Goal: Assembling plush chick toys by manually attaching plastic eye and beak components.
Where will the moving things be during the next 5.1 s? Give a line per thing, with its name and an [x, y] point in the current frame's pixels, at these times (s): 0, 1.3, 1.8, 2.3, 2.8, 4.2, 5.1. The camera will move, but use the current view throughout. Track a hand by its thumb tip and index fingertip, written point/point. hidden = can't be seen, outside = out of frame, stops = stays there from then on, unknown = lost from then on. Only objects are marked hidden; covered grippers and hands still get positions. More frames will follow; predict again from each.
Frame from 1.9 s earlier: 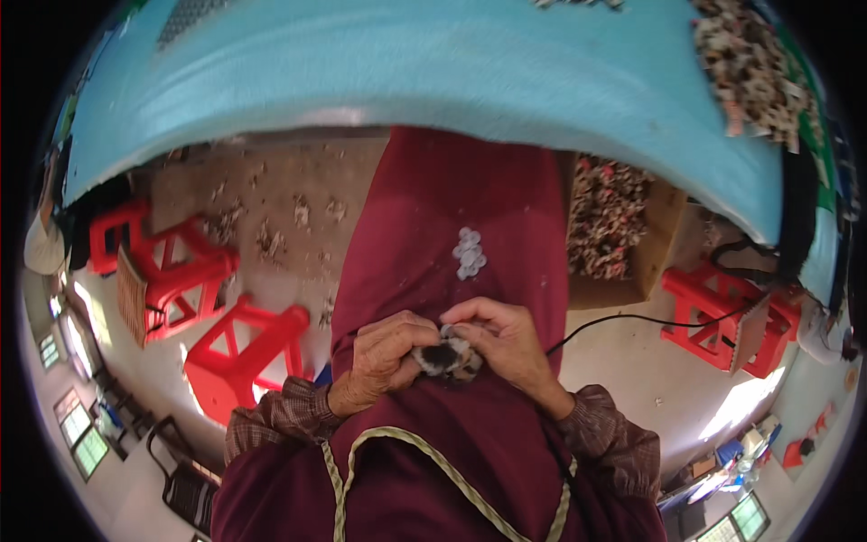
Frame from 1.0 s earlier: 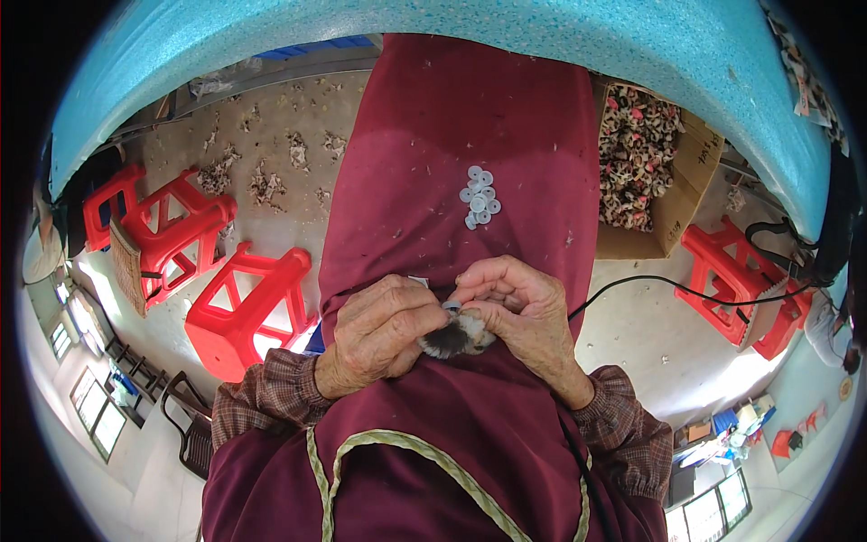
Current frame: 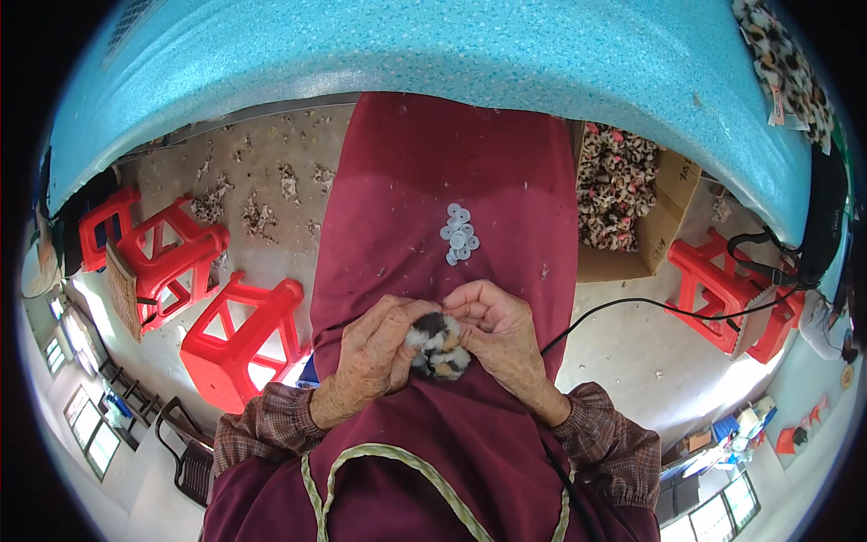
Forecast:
spotted plush toy: [438, 346] [421, 340] [420, 344] [437, 376] [437, 378] [432, 363] [434, 362]
small wooden-handled tool: hidden [465, 328] [465, 332] [471, 353] hidden hidden [477, 355]
left hand: [419, 333]/[429, 303] [424, 339]/[416, 313] [424, 343]/[416, 322] [422, 370]/[432, 350] [425, 379]/[419, 374] [427, 359]/[433, 326] [431, 367]/[436, 339]
right hand: [443, 322]/[442, 300] [444, 342]/[442, 322] [442, 344]/[441, 323] [468, 347]/[449, 339] [443, 350]/[434, 340] [449, 346]/[446, 335] [435, 386]/[451, 355]

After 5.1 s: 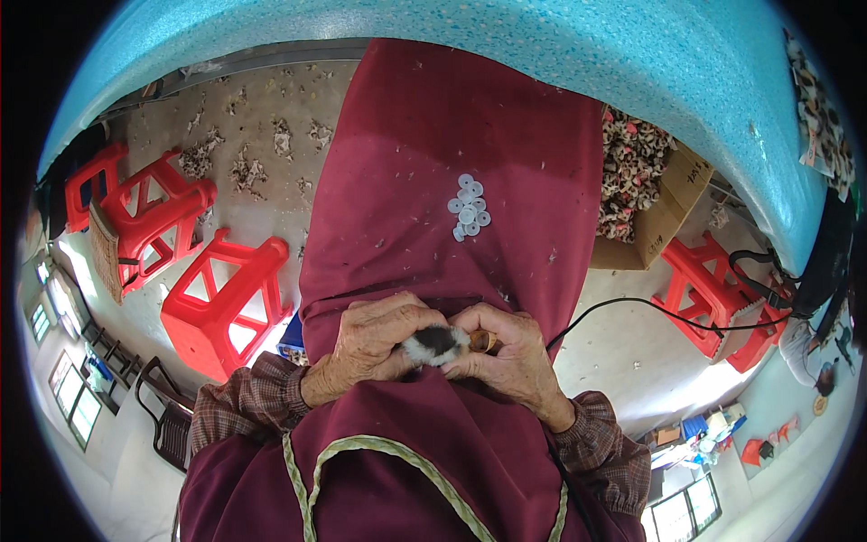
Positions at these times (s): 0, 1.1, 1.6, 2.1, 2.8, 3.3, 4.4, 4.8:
spotted plush toy: [436, 346] [436, 331] [415, 336] [608, 268] hidden hidden hidden hidden
spotted plush toy with pink patch: hidden hidden hidden hidden hidden [785, 169] [477, 264] [504, 225]
small wooden-handled tool: [482, 341] [481, 299] [446, 314] [647, 254] hidden hidden hidden hidden
left hand: [431, 350]/[441, 322] [425, 352]/[448, 323] [397, 349]/[406, 328] [486, 235]/[502, 235] [451, 218]/[449, 228] [534, 283]/[527, 126] [479, 299]/[492, 227] [492, 242]/[494, 201]
right hand: [436, 372]/[454, 340] [469, 302]/[465, 290] [448, 311]/[447, 308] [653, 268]/[650, 256] unknown

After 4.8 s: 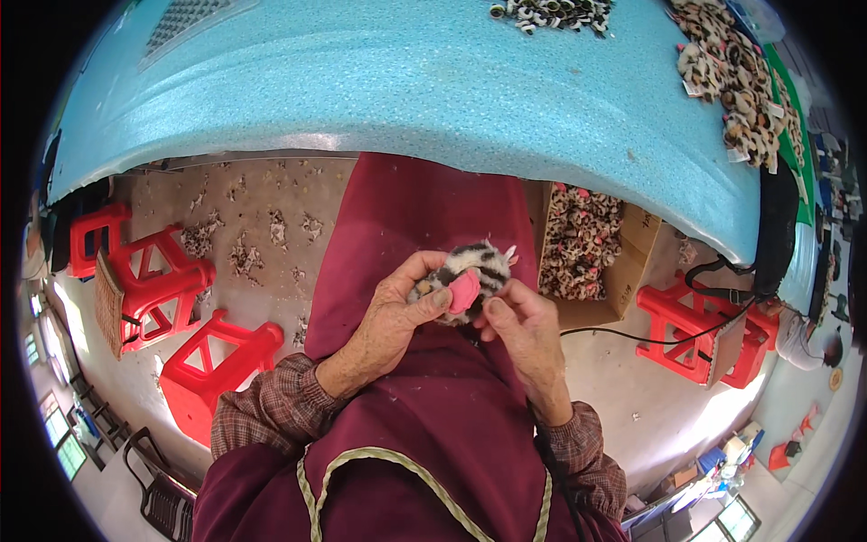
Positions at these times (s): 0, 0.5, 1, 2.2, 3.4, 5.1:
spotted plush toy with pink patch: [463, 282] [478, 289] [472, 291] [490, 282] [492, 305] [492, 271]
small wooden-handled tool: hidden hidden hidden hidden [518, 326] [514, 292]
left hand: [453, 291]/[454, 264] [470, 328]/[465, 258] [469, 317]/[460, 253] [474, 314]/[468, 294] [470, 298]/[472, 312] [472, 293]/[459, 286]
right hand: [483, 298]/[481, 295] [484, 310]/[492, 301] [500, 303]/[500, 274] [497, 302]/[491, 279] [483, 312]/[499, 295] [496, 281]/[493, 264]

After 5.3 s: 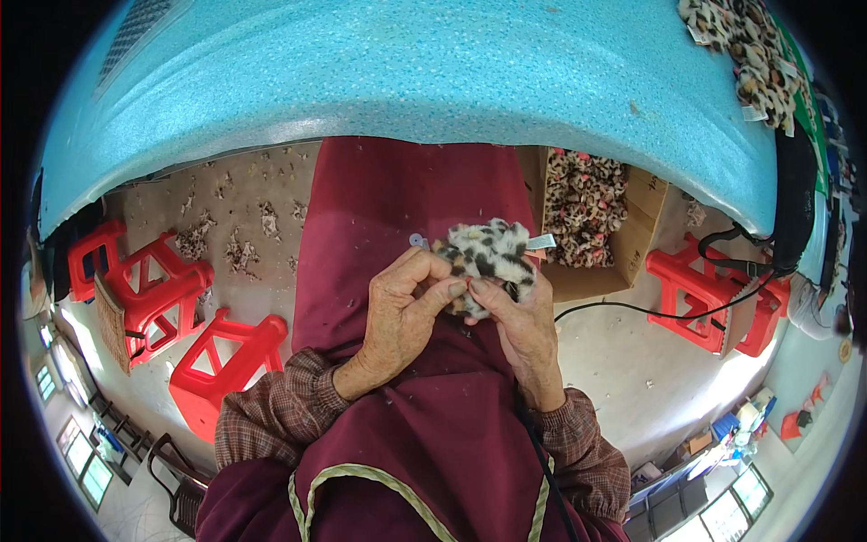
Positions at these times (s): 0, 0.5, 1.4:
spotted plush toy with pink patch: [485, 263] [484, 268] [464, 312]
left hand: [456, 279]/[443, 283] [480, 322]/[469, 319] [466, 316]/[458, 290]
right hand: [476, 279]/[479, 250] [484, 288]/[490, 259] [487, 319]/[490, 272]

